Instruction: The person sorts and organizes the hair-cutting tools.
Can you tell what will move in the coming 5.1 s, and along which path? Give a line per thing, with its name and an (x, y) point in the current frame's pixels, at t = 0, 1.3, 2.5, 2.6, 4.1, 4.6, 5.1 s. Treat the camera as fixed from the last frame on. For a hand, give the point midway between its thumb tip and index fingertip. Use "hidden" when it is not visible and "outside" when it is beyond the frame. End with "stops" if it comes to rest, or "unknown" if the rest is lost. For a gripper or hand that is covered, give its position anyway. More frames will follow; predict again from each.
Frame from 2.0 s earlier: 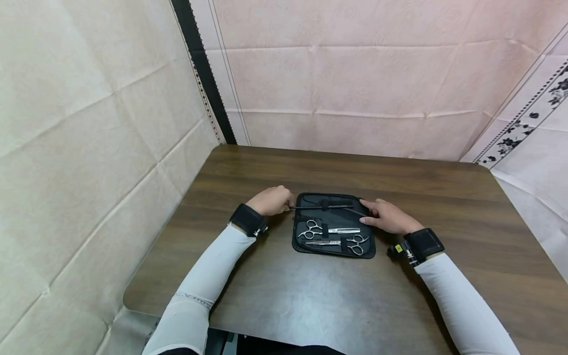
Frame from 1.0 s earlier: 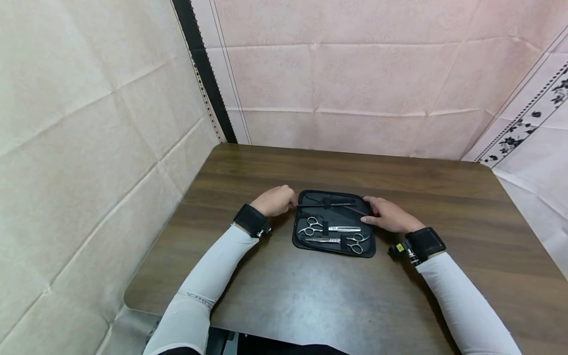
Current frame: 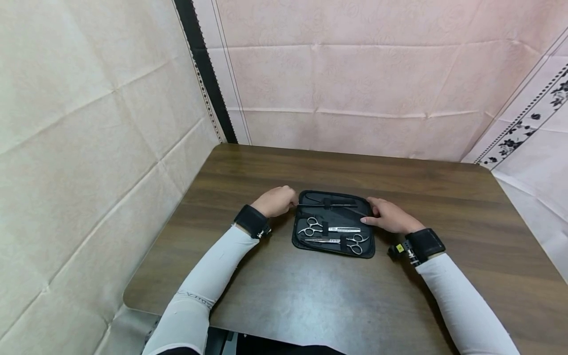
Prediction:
left hand: (290, 207) (301, 205) (302, 208) (301, 208) (298, 191) stops

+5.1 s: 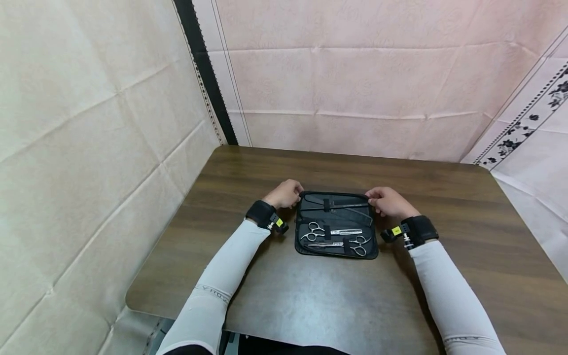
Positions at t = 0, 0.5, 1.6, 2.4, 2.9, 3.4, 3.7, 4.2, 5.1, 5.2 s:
black zippered tool case: (336, 225) (337, 221) (337, 210) (336, 204) (337, 207) (337, 210) (336, 213) stops
left hand: (299, 195) (301, 190) (303, 181) (303, 179) (304, 184) (303, 190) (302, 195) (302, 209) (304, 221) (305, 218)
right hand: (366, 199) (369, 196) (374, 186) (374, 184) (371, 190) (371, 196) (370, 203) (369, 219) (366, 231) (365, 231)

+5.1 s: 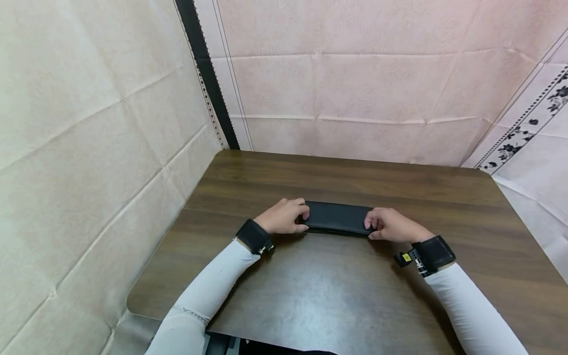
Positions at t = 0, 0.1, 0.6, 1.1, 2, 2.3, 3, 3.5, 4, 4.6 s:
black zippered tool case: (338, 218) (338, 218) (338, 218) (336, 222) (342, 231) (342, 231) (343, 231) (339, 232) (329, 226) (327, 224)
left hand: (305, 224) (307, 221) (311, 214) (310, 229) (340, 262) (340, 262) (352, 246) (355, 243) (351, 229) (348, 224)
right hand: (367, 234) (366, 234) (365, 231) (365, 219) (345, 207) (345, 207) (354, 212) (355, 212) (359, 211) (366, 230)

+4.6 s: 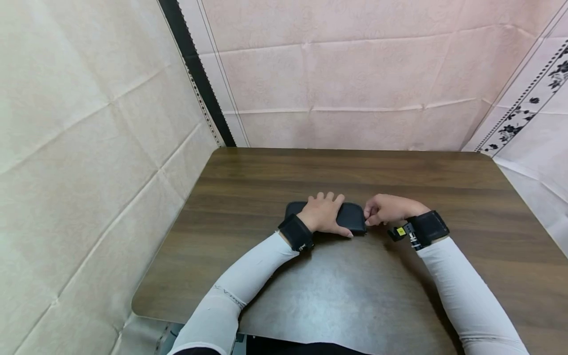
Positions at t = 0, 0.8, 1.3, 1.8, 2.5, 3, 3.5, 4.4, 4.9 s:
black zippered tool case: (326, 218) (318, 210) stops
left hand: (346, 217) (337, 208) stops

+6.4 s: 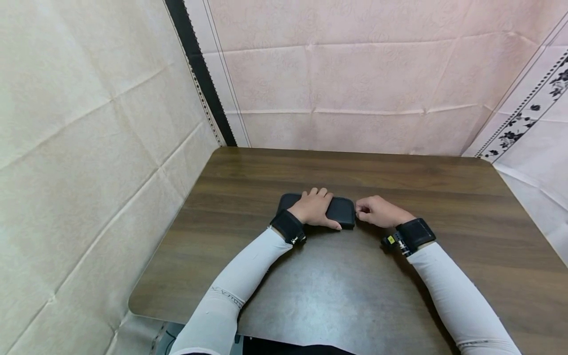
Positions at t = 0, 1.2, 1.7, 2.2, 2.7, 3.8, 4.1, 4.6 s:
black zippered tool case: (317, 211) (312, 204) (318, 197) stops
left hand: (336, 212) (329, 209) (316, 204) (322, 207) stops
right hand: (357, 217) (348, 225) (333, 232) (334, 232) (336, 231) (339, 228) stops

